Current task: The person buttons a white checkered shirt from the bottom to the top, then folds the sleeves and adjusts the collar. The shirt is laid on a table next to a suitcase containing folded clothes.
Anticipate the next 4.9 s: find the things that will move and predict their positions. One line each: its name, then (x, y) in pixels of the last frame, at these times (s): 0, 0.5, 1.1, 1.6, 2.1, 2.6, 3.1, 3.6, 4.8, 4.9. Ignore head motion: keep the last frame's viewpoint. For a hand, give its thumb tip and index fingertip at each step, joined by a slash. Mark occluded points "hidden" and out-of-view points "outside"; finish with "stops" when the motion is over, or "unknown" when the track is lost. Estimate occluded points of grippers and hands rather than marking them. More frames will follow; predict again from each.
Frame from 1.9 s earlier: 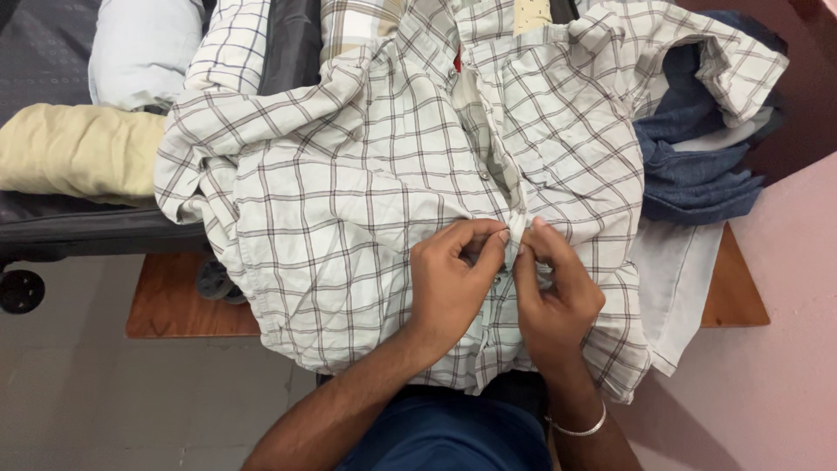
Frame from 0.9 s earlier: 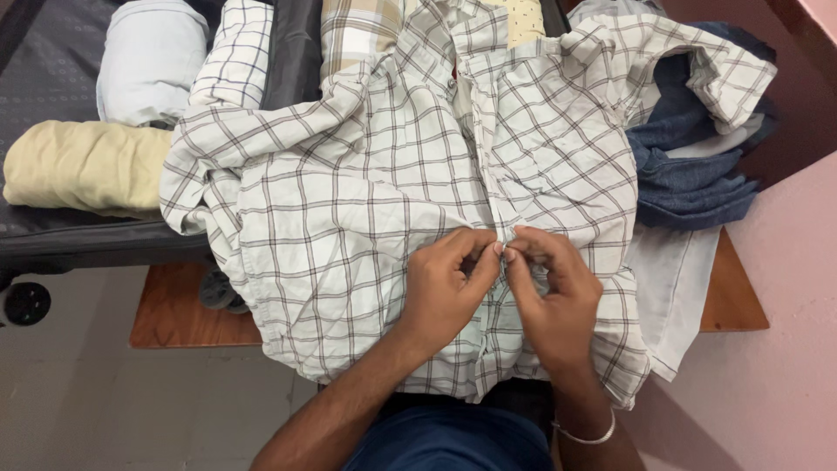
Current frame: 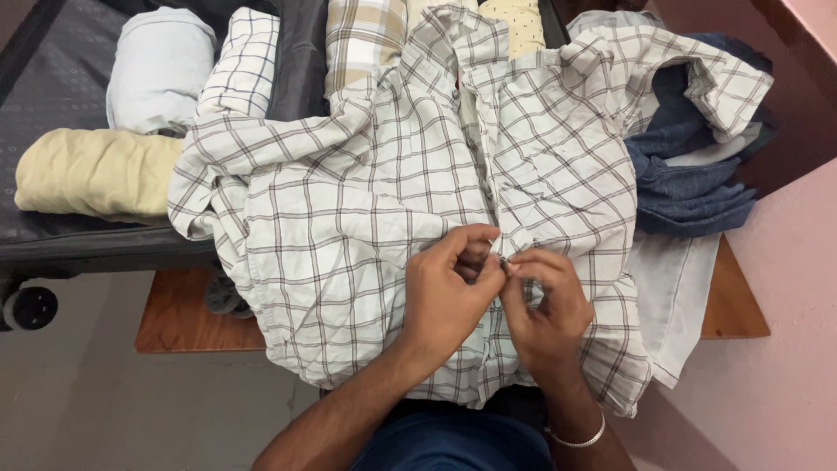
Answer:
white checkered short-sleeve shirt: (442, 215) (439, 212) (442, 222) (451, 281) (453, 297) (456, 293) (461, 290) (461, 265) (458, 270) (457, 272)
left hand: (497, 257)/(495, 231) (499, 257)/(487, 215) (362, 257)/(338, 221) (329, 332)/(336, 316) (413, 329)/(412, 319) (478, 264)/(463, 269) (485, 209)/(475, 216) (492, 170)/(483, 178) (489, 199)/(490, 189) (486, 195)/(487, 182)
right hand: (507, 271)/(517, 265) (523, 262)/(531, 244) (605, 258)/(651, 218) (610, 337)/(600, 286) (568, 302)/(580, 286) (485, 283)/(495, 237) (499, 217)/(498, 182) (503, 163)/(490, 150) (513, 161)/(500, 150) (513, 165)/(499, 148)

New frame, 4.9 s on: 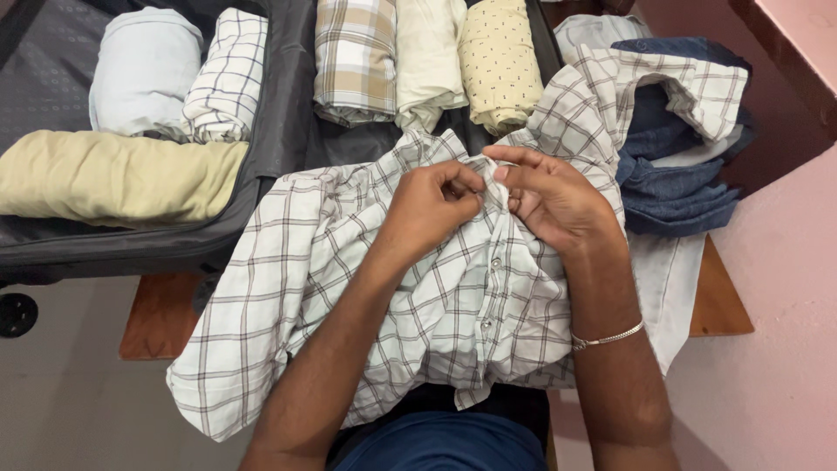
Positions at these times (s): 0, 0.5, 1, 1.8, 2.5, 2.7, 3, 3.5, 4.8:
left hand: (479, 201)/(480, 189) (486, 205)/(487, 195) (485, 199)/(477, 192) (485, 197)/(479, 190) (482, 208)/(478, 203) (478, 201)/(471, 197) (485, 199)/(475, 197) (478, 193)/(471, 191) (476, 196)/(467, 171)
right hand: (505, 172)/(491, 156) (503, 178)/(495, 151) (498, 192)/(484, 149) (501, 196)/(485, 149) (496, 187)/(490, 152) (493, 191)/(483, 156) (493, 193)/(483, 158) (496, 189)/(488, 152) (480, 200)/(468, 163)

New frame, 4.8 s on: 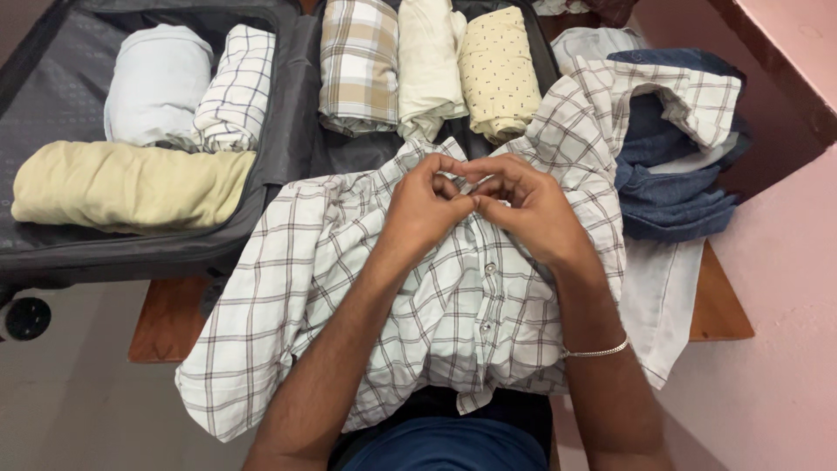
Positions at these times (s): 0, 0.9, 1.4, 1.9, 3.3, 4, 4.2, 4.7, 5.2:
left hand: (473, 201)/(463, 178) (474, 201)/(475, 168) (472, 198)/(475, 168) (475, 193)/(473, 170) (475, 202)/(483, 156) (464, 212)/(481, 149) (471, 208)/(480, 151) (466, 208)/(482, 158) (477, 195)/(480, 159)
right hand: (477, 205)/(464, 170) (482, 193)/(471, 180) (480, 196)/(472, 180) (480, 195)/(472, 181) (483, 191)/(474, 169) (479, 195)/(470, 183) stops

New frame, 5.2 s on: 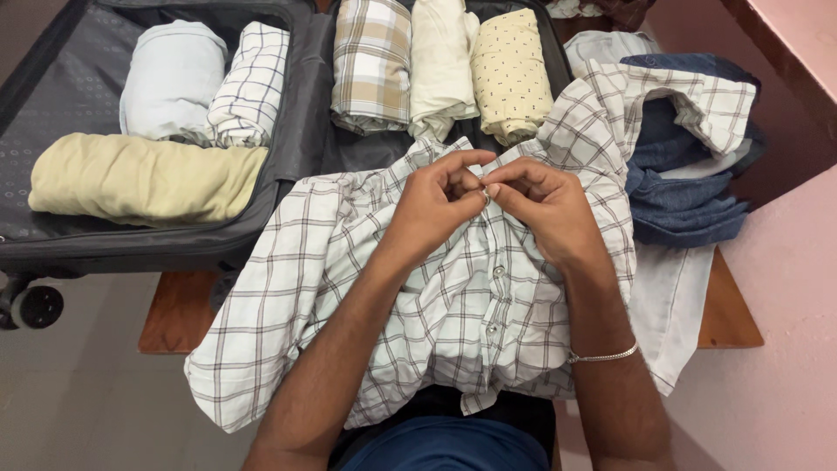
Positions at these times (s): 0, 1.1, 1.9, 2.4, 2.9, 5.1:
white checkered short-sleeve shirt: (458, 284) (456, 282) (456, 282) (457, 284) (460, 282) (434, 201)
left hand: (490, 194)/(494, 159) (470, 191)/(480, 168) (471, 190)/(482, 170) (469, 190)/(480, 174) (443, 165)/(450, 156) unknown
right hand: (495, 193)/(489, 182) (477, 206)/(477, 187) (479, 206)/(484, 189) (479, 205)/(487, 197) (501, 190)/(511, 216) (489, 62)/(494, 52)

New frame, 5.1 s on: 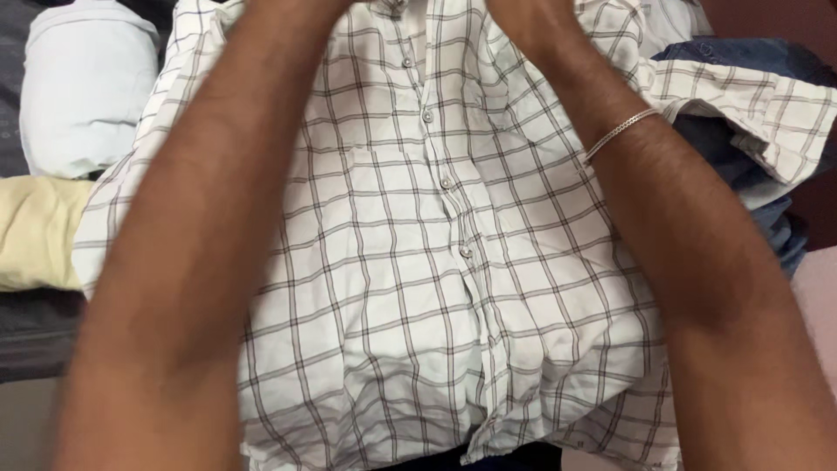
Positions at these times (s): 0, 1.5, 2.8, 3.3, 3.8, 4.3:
white checkered short-sleeve shirt: (425, 216) (424, 237) (424, 240) (427, 238) (424, 238) (427, 232)
right hand: (482, 50)/(488, 37) (441, 62)/(448, 70) (441, 70)/(436, 78) (442, 74)/(435, 80) (436, 79)/(431, 77) (431, 85)/(428, 82)

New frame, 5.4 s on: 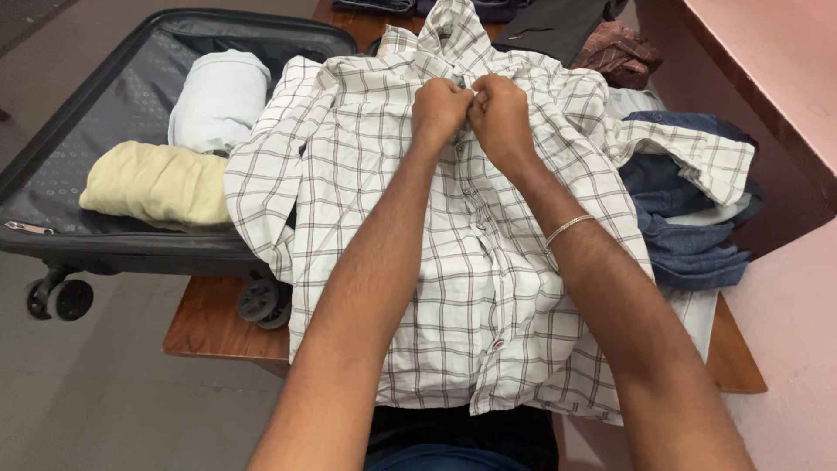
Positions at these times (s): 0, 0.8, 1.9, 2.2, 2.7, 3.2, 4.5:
white checkered short-sleeve shirt: (460, 213) (461, 214) (459, 215) (458, 221) (458, 222) (463, 245) (452, 256)
left hand: (469, 93)/(463, 106) (478, 94)/(471, 99) (447, 84)/(446, 99) (487, 114)/(476, 123) (339, 229)/(301, 219) (296, 308)/(296, 267) (439, 97)/(438, 90)
right hand: (479, 98)/(477, 87) (495, 93)/(493, 86) (498, 100)/(492, 102) (498, 131)/(499, 140) (610, 211)/(632, 186) (653, 322)/(646, 289) (481, 121)/(485, 121)

